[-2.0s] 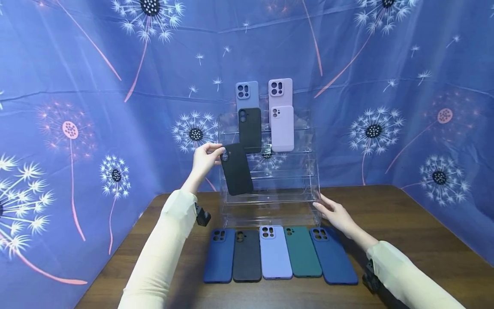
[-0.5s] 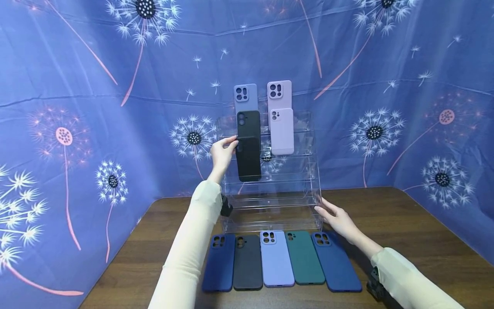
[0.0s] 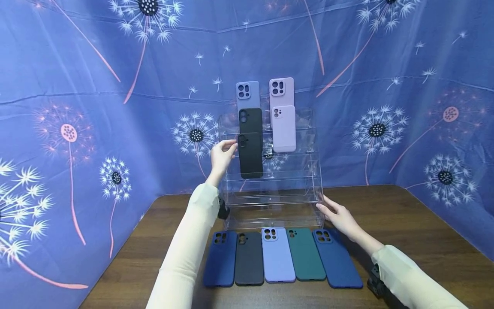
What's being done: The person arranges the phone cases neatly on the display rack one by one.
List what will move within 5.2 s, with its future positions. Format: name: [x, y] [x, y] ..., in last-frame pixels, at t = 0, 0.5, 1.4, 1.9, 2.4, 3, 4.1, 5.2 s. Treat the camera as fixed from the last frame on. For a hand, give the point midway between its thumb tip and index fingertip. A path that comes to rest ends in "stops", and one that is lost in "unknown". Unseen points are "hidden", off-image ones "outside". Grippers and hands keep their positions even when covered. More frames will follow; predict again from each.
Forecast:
left hand: [240, 143] [239, 151] [225, 172] [221, 193] [221, 216] [221, 227] [221, 239] [218, 227]

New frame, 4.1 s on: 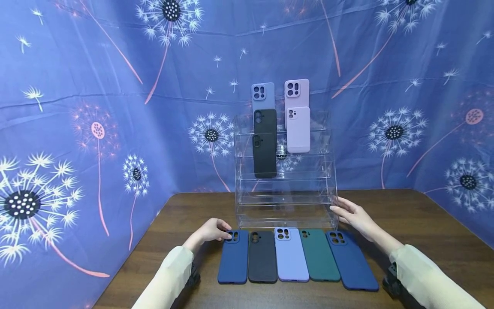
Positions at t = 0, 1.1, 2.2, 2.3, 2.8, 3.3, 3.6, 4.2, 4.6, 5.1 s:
navy blue phone case: [234, 257] [231, 251] [233, 228] [234, 226] [246, 205] [257, 190] [263, 181] [272, 169] [283, 158] [289, 147]
left hand: [235, 236] [232, 225] [228, 202] [230, 198] [239, 179] [250, 165] [257, 156] [265, 144] [274, 135] [281, 128]

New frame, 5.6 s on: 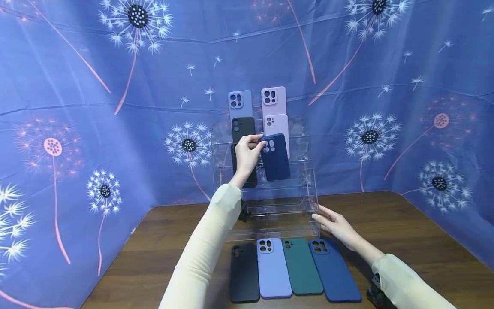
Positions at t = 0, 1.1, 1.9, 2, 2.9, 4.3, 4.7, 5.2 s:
left hand: [269, 138] [263, 147] [246, 163] [243, 166] [232, 209] [238, 249] [239, 253] [238, 256]

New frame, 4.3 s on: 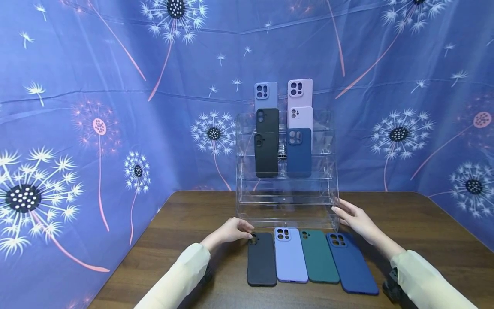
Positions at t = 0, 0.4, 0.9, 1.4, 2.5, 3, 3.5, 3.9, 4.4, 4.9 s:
black phone case: [262, 258] [262, 261] [262, 262] [257, 261] [258, 229] [262, 208] [264, 188] [263, 175] [262, 173] [263, 180]
left hand: [258, 235] [259, 240] [258, 242] [260, 237] [253, 203] [255, 183] [255, 165] [255, 154] [256, 154] [259, 159]

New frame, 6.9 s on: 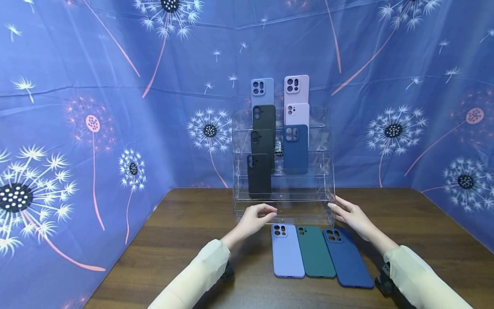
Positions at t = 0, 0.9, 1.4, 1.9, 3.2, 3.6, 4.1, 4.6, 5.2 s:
lavender phone case: [287, 251] [286, 254] [276, 263] [276, 264] [277, 250] [278, 238] [282, 219] [287, 195] [288, 174]
left hand: [282, 214] [282, 233] [277, 236] [278, 240] [279, 220] [276, 209] [280, 190] [283, 170] [281, 152]

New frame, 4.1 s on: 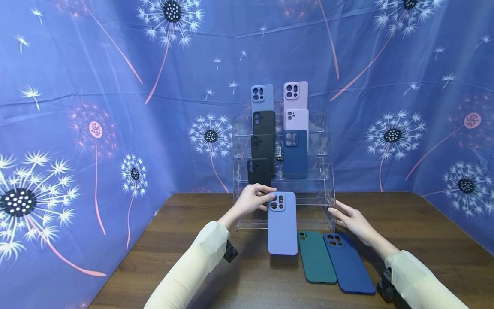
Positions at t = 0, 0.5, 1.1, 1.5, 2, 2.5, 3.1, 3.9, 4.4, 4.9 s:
lavender phone case: [283, 223] [287, 199] [288, 178] [290, 173] [293, 175] stops
left hand: [280, 194] [283, 174] [281, 156] [284, 152] [289, 154] [292, 158] [277, 162] [242, 174] [238, 191] [240, 198]
right hand: [339, 205] [339, 205] [338, 204] [338, 205] [338, 206] [338, 206] [339, 205] [342, 225] [347, 240] [350, 244]

